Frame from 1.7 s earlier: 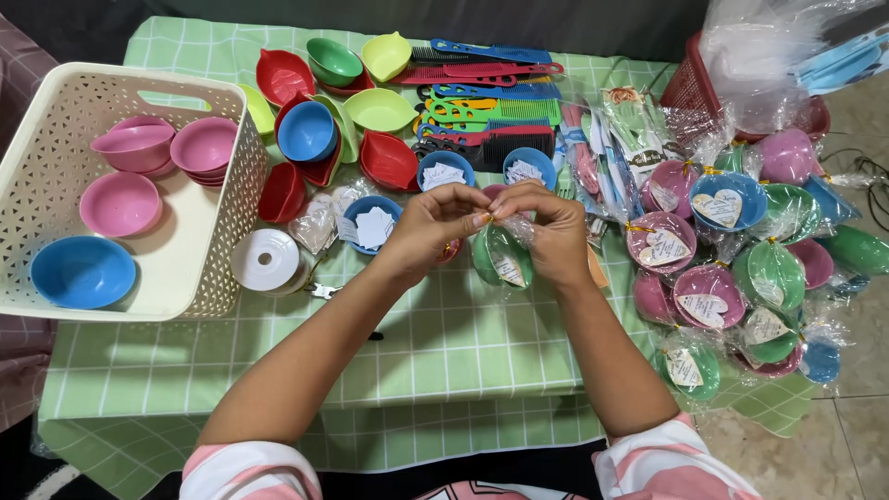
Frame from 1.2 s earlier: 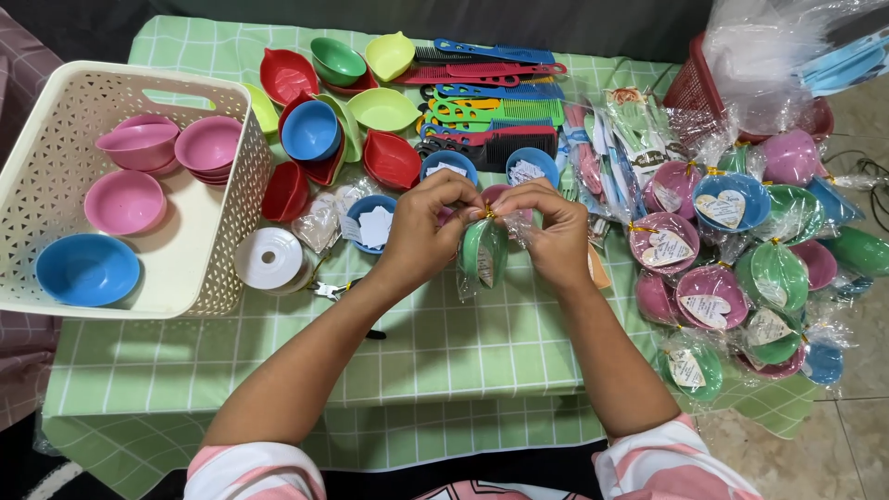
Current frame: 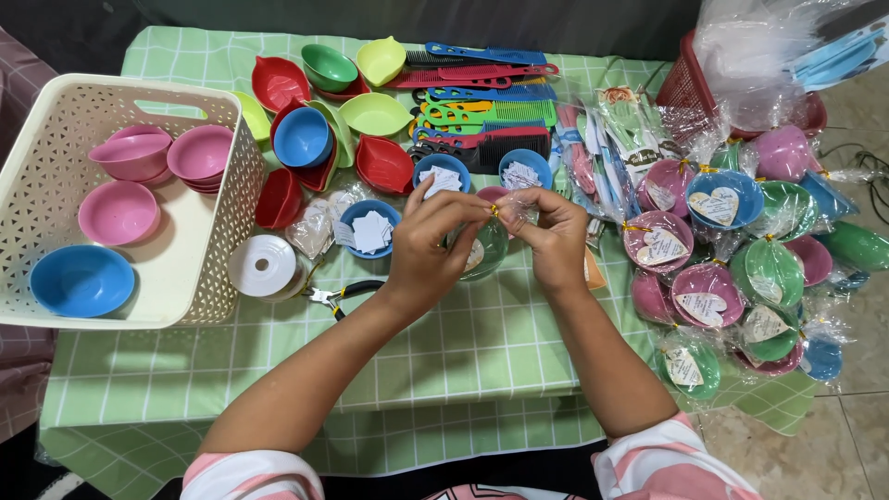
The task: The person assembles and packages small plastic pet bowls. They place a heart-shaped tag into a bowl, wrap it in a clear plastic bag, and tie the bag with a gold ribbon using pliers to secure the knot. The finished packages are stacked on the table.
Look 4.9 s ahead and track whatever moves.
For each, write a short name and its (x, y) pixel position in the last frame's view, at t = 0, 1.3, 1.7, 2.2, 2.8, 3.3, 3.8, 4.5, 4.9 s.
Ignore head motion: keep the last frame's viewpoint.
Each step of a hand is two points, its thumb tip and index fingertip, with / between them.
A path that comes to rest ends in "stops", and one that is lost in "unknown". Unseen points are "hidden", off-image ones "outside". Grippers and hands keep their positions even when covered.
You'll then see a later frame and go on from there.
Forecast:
wrapped green bowl with gold tie: (481, 249) (494, 248) (464, 217) (564, 220) outside outside outside outside (886, 245)
bunch of packaged plastic cutlery: (608, 150) (608, 150) (608, 150) (608, 150) (608, 150) (608, 150) (624, 132) (630, 124) (616, 113)
wrapped pink bowl with gold tie: (658, 242) (658, 242) (658, 242) (658, 242) (658, 242) (658, 242) (658, 242) (640, 236) (612, 218)
left hand: (483, 219)/(490, 217) (490, 217)/(500, 199) (447, 190)/(451, 162) (490, 232)/(493, 183) (519, 285)/(522, 239) (583, 288)/(621, 235) (613, 245)/(646, 169) (608, 227)/(661, 174) (621, 164)/(652, 157)
right hand: (492, 209)/(499, 202) (528, 176)/(509, 177) (488, 202)/(489, 171) (601, 205)/(588, 184) outside outside outside outside outside/(884, 216)

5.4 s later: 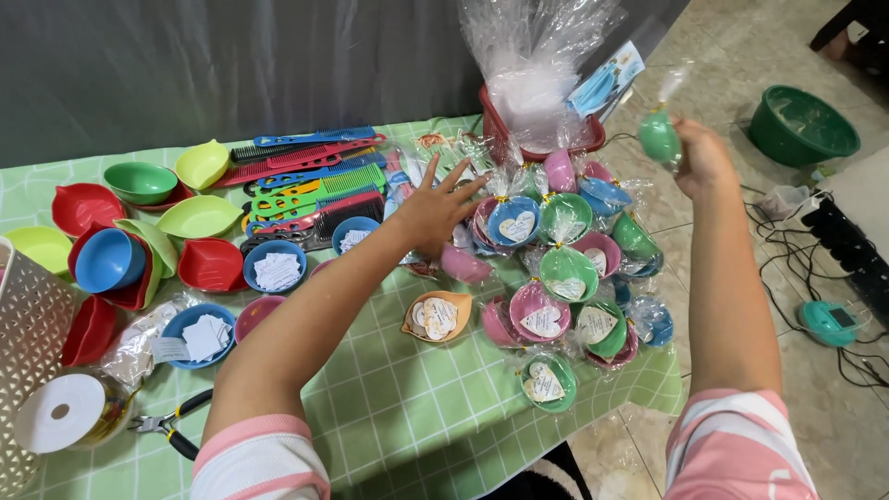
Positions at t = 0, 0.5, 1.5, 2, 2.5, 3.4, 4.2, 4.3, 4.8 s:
wrapped green bowl with gold tie: (660, 137) (605, 132) (590, 124) (587, 130) (580, 129) (579, 128) (496, 291) stops
bunch of packaged plastic cutlery: (433, 169) (431, 168) (414, 150) (410, 153) (420, 172) stops
wrapped pink bowl with gold tie: (465, 264) (464, 249) (433, 217) (469, 265) (469, 265) (469, 265) hidden hidden hidden
wrapped blue bowl with gold tie: (514, 222) (514, 222) (514, 222) (514, 222) (490, 196) (515, 231) stops
left hand: (452, 216)/(490, 200) (457, 234)/(491, 209) (435, 184)/(458, 184) (409, 235)/(457, 176) (483, 244)/(507, 167) (401, 338)/(427, 248) (337, 461)/(356, 425) (354, 451)/(371, 403) (439, 347)/(438, 291)
right hand: (671, 125)/(664, 119) (613, 133)/(611, 131) (597, 125)/(595, 128) (597, 124)/(596, 127) (586, 125)/(585, 123) (587, 122)/(585, 119) (482, 273)/(481, 262) (482, 279)/(475, 257) (568, 290)/(569, 274)

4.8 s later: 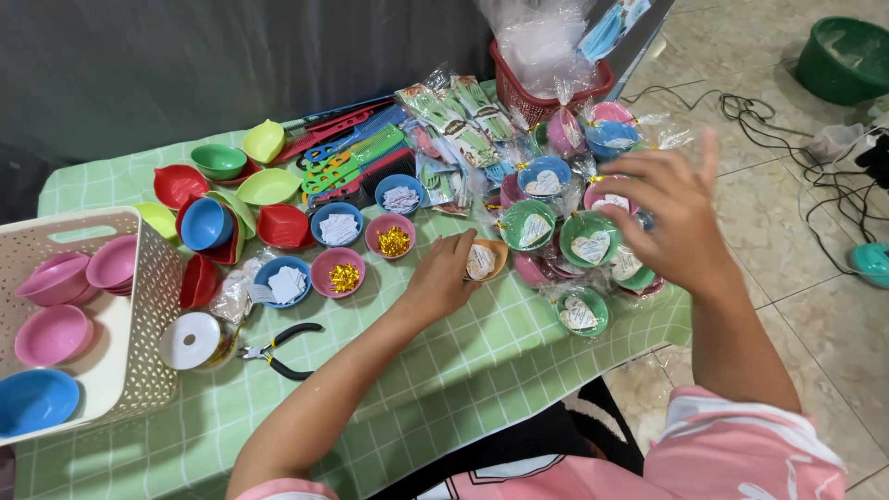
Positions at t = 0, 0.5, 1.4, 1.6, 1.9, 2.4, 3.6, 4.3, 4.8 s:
clear plastic bag: hidden hidden hidden hidden hidden (591, 33) (279, 107) (365, 237) (375, 252)
orange leaf-shaped bowl of heart tags: (485, 260) (428, 272) (419, 282) stops
left hand: (481, 285)/(477, 234) (422, 296)/(422, 264) (333, 362)/(329, 348) (335, 360)/(330, 346) (336, 360)/(330, 346) (337, 361)/(330, 346) (321, 305)/(269, 240) (327, 232)/(326, 222) (370, 274)/(360, 236)
right hand: (595, 209)/(595, 197) (693, 234)/(693, 234) (590, 78)/(594, 74) (609, 58)/(592, 63) (625, 46)/(595, 10) (629, 21)/(609, 26) (355, 161)/(346, 157) (370, 179)/(366, 178) (383, 177)/(378, 193)

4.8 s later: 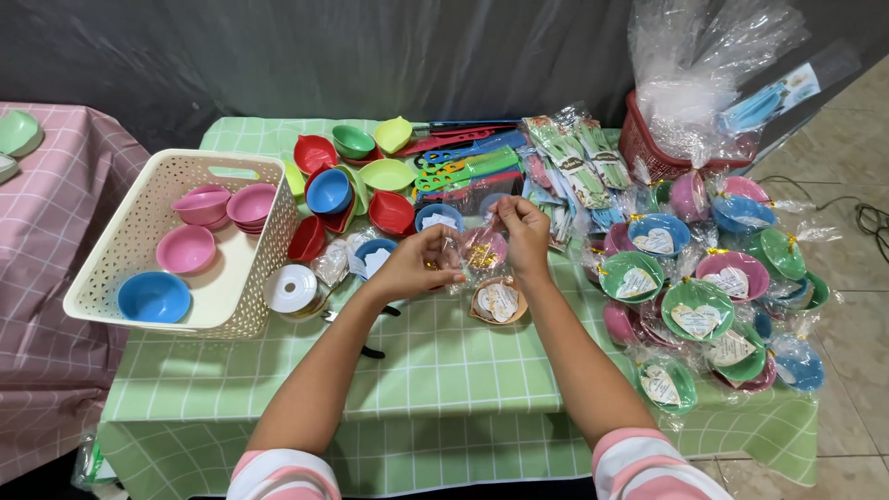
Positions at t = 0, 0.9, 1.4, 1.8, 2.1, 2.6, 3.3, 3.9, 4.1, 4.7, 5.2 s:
clear plastic bag: (472, 261) (456, 289) (454, 290) (465, 296) (475, 283) (496, 274) (495, 275) (471, 301) (475, 300) (482, 282) (489, 277)
small pink plastic bowl: (185, 249) (185, 249) (185, 249) (185, 249) (185, 249) (181, 249) (176, 249) (445, 185) (457, 181) (456, 196) (464, 204)
left hand: (463, 280)/(463, 242) (439, 227)/(436, 226) (429, 227)/(420, 237) (444, 234)/(437, 244) (434, 226)/(437, 223) (219, 206)/(225, 198) (180, 232)/(181, 234) (442, 206)/(443, 211) (456, 216)/(463, 203) (454, 226)/(450, 230) (457, 228)/(455, 232)
right hand: (502, 193)/(491, 207) (456, 231)/(453, 221) (459, 231)/(460, 234) (479, 228)/(479, 235) (488, 218)/(482, 221) (506, 206)/(499, 210) (504, 209)/(498, 213) (472, 242)/(465, 244) (471, 242)/(466, 246) (482, 215)/(478, 214) (480, 217)/(484, 180)

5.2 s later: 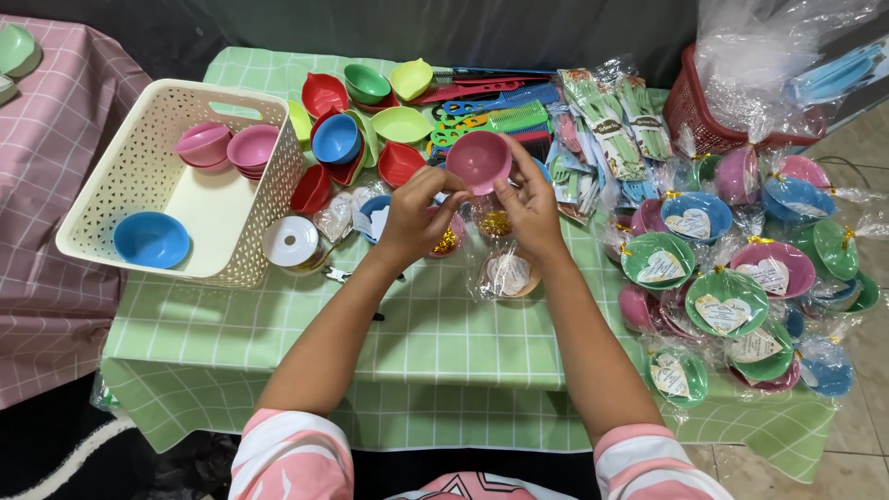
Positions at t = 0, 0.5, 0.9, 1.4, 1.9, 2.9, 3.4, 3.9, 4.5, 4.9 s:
clear plastic bag: (497, 247) (490, 247) (483, 246) (494, 248) (477, 251) (448, 245) (455, 248) (467, 189) (465, 187) (463, 228)
small pink plastic bowl: (478, 162) (482, 165) (478, 173) (483, 193) (477, 212) (450, 207) (455, 231) (456, 193) (450, 194) (459, 231)
left hand: (467, 189)/(465, 194) (459, 186)/(461, 182) (458, 189)/(432, 149) (465, 190)/(472, 156) (467, 189)/(470, 179) (432, 167)/(432, 170) (441, 173)/(440, 175) (484, 234)/(455, 157) (493, 233)/(455, 144) (447, 185)/(444, 156)
right hand: (494, 179)/(503, 136) (509, 180)/(516, 134) (504, 171)/(497, 141) (507, 163)/(500, 182) (494, 175)/(481, 185) (480, 193)/(469, 178) (493, 184)/(490, 189) (502, 173)/(499, 175) (508, 169)/(501, 182) (501, 175)/(490, 188)

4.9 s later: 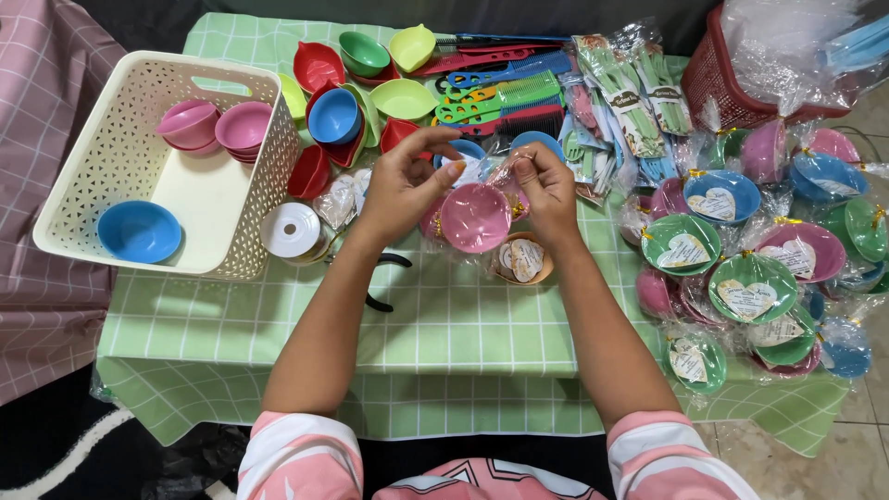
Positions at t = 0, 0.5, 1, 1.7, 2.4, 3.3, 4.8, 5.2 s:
clear plastic bag: (476, 212) (490, 235) (479, 225) (485, 149) (463, 124) (482, 138) (495, 142) (492, 150)
small pink plastic bowl: (475, 218) (490, 240) (478, 234) (463, 175) (440, 151) (458, 162) (468, 165) (468, 168)
orange leaf-shaped bowl of heart tags: (524, 258) (524, 258) (524, 258) (524, 258) (539, 236) (546, 212) (534, 216) (534, 216)
white heart-shaped tag: hidden hidden hidden hidden hidden (538, 212) (549, 116) (521, 142)
left hand: (461, 167)/(457, 135) (478, 204)/(471, 197) (479, 186)/(473, 156) (482, 194)/(458, 129) (463, 171)/(424, 100) (476, 187)/(452, 122) (479, 192)/(464, 129) (481, 197)/(478, 136)
right hand: (518, 154)/(506, 169) (494, 168)/(488, 177) (501, 163)/(496, 172) (546, 148)/(563, 127) (520, 258)/(527, 249) (545, 226)/(540, 213) (536, 135)/(552, 114) (526, 133)/(536, 126)

